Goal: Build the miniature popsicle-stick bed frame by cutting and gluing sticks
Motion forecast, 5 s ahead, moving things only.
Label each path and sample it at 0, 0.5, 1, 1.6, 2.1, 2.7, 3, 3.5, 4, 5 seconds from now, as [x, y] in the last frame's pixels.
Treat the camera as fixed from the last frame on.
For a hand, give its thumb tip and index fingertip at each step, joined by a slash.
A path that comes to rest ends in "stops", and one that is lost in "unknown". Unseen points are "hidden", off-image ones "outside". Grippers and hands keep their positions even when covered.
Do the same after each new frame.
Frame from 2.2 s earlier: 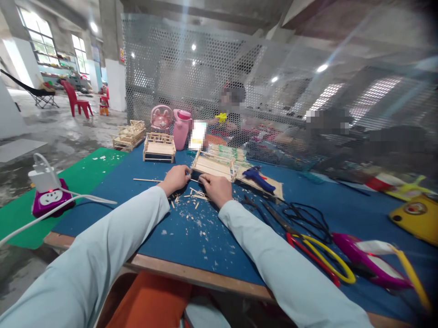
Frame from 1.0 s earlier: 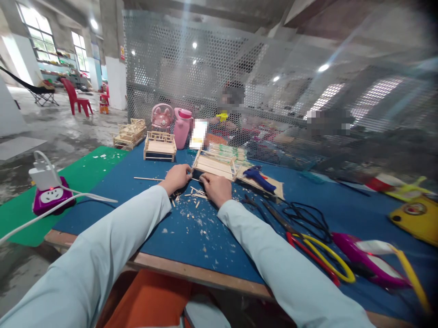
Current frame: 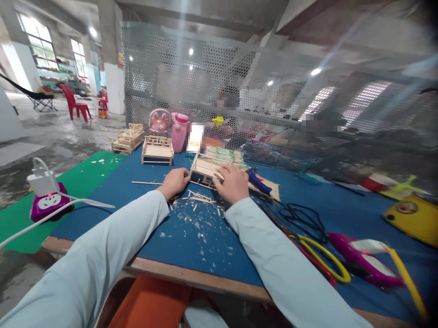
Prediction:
miniature stick bed frame: [211, 171] [213, 172] [214, 167] [211, 167] [213, 166] [212, 166] [213, 167] [207, 153] [211, 169] [214, 168]
left hand: [189, 178]/[189, 178] [178, 156]/[179, 163] [217, 177]/[213, 182] [202, 178]/[204, 178] [203, 177]/[202, 175] [200, 176]/[202, 174] [200, 175]/[201, 175] [199, 175]/[200, 174] [187, 186]/[191, 186] [171, 184]/[169, 189]
right hand: [216, 176]/[215, 170] [226, 169]/[224, 163] [226, 171]/[230, 165] [215, 180]/[217, 180] [213, 173]/[210, 169] [210, 170]/[206, 168] [216, 169]/[214, 165] [217, 171]/[216, 169] [219, 176]/[212, 170] [203, 191]/[201, 193]

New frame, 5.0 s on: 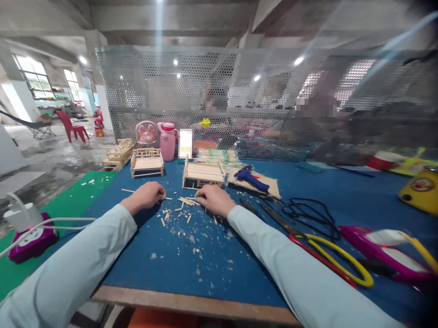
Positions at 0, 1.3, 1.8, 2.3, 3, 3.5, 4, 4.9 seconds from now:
short wooden stick: hidden [195, 189] [193, 188] [190, 190] [197, 188] [199, 178] [200, 179] [199, 193]
left hand: [163, 196]/[163, 201] [177, 191]/[179, 197] [183, 198]/[188, 195] [182, 190]/[186, 192] [181, 182]/[184, 183] [179, 181]/[182, 183] [179, 181]/[181, 184] [199, 200]/[200, 204]
right hand: [197, 198]/[196, 200] [214, 186]/[208, 190] [200, 200]/[199, 198] [236, 170]/[232, 179] [219, 181]/[222, 172] [219, 181]/[220, 174] [220, 182]/[221, 173] [200, 189]/[201, 182]

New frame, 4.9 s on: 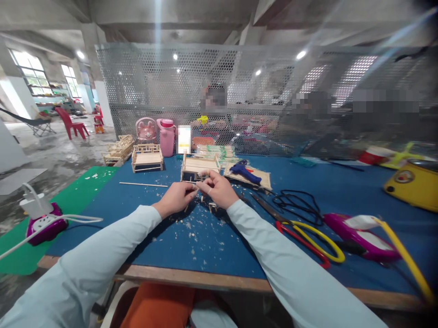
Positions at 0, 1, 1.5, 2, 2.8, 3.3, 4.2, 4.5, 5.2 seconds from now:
short wooden stick: [197, 186] [198, 187] [197, 189] [173, 177] [193, 189] [190, 182] [197, 182] [198, 180] [199, 183]
left hand: [197, 192]/[198, 196] [194, 195]/[195, 198] [196, 197]/[195, 199] [171, 184]/[170, 186] [193, 188]/[193, 195] [178, 182]/[180, 178] [188, 180]/[190, 181] [198, 187]/[199, 187] [188, 181]/[189, 180]
right hand: [198, 182]/[199, 176] [226, 166]/[226, 177] [241, 200]/[241, 204] [217, 199]/[216, 201] [194, 195]/[197, 192] [200, 190]/[199, 185] [215, 176]/[214, 177] [199, 184]/[196, 185] [212, 176]/[210, 177]

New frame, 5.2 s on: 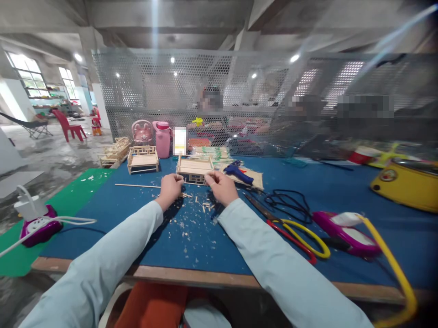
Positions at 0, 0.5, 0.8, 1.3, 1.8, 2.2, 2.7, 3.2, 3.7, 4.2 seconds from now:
left hand: [183, 182]/[184, 181] [182, 181]/[182, 181] [181, 180]/[182, 180] [190, 182]/[192, 182] [175, 177]/[176, 169] [179, 180]/[180, 173] [188, 186]/[188, 185] [186, 182]/[186, 181] stops
right hand: [206, 176]/[205, 178] [212, 175]/[210, 178] [211, 176]/[209, 178] [199, 180]/[197, 182] [198, 181]/[199, 186] [194, 182]/[194, 185] [190, 180]/[189, 184] [200, 170]/[198, 170] [214, 166]/[212, 172] [212, 167]/[210, 173]

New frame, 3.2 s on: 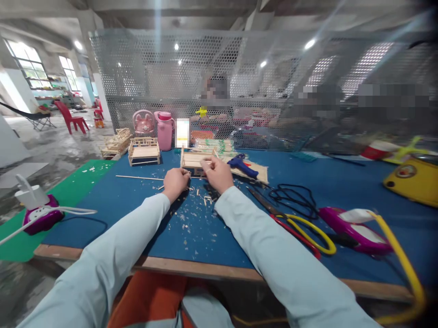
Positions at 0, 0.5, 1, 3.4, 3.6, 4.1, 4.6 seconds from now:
blue hot glue gun: [242, 165] [242, 165] [242, 165] [276, 143] [248, 157] [205, 170] [203, 171]
left hand: [188, 174]/[188, 174] [186, 175]/[185, 175] [186, 175]/[185, 175] [182, 172]/[184, 169] [177, 171]/[179, 168] stops
right hand: [202, 163]/[201, 163] [217, 159]/[214, 164] [215, 159]/[213, 166] [271, 143]/[265, 150] [245, 160]/[239, 163] [207, 176]/[204, 174] [205, 176]/[202, 176]

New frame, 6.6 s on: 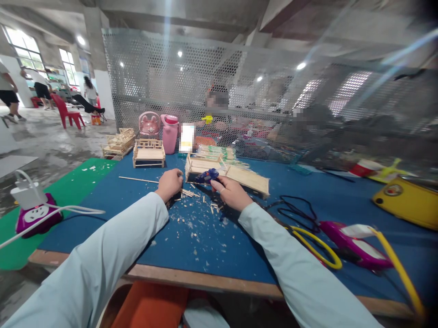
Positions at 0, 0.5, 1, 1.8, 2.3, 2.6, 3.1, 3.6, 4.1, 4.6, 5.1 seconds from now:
blue hot glue gun: [209, 176] [210, 177] [211, 175] [218, 171] [256, 165] [245, 171] [251, 175] stops
short wooden stick: [194, 183] [193, 183] [194, 183] [193, 183] [202, 184] [203, 183] [205, 182] [203, 185] [200, 185] [192, 182] [193, 182]
left hand: [181, 178]/[183, 176] [181, 178]/[183, 176] [181, 178]/[183, 175] [181, 177]/[180, 176] [192, 187]/[192, 189] [195, 187]/[194, 190] [198, 177]/[200, 181] [203, 191]/[201, 181] [200, 195]/[201, 179] [184, 180]/[183, 173] [188, 184]/[187, 178]
right hand: [211, 181]/[209, 185] [212, 181]/[209, 184] [212, 180]/[209, 183] [218, 177]/[215, 181] [252, 168]/[261, 162] [247, 170]/[251, 167] [211, 184]/[210, 179] [205, 189]/[203, 189] [202, 190]/[201, 194] [200, 180]/[197, 184] [197, 181]/[194, 180]

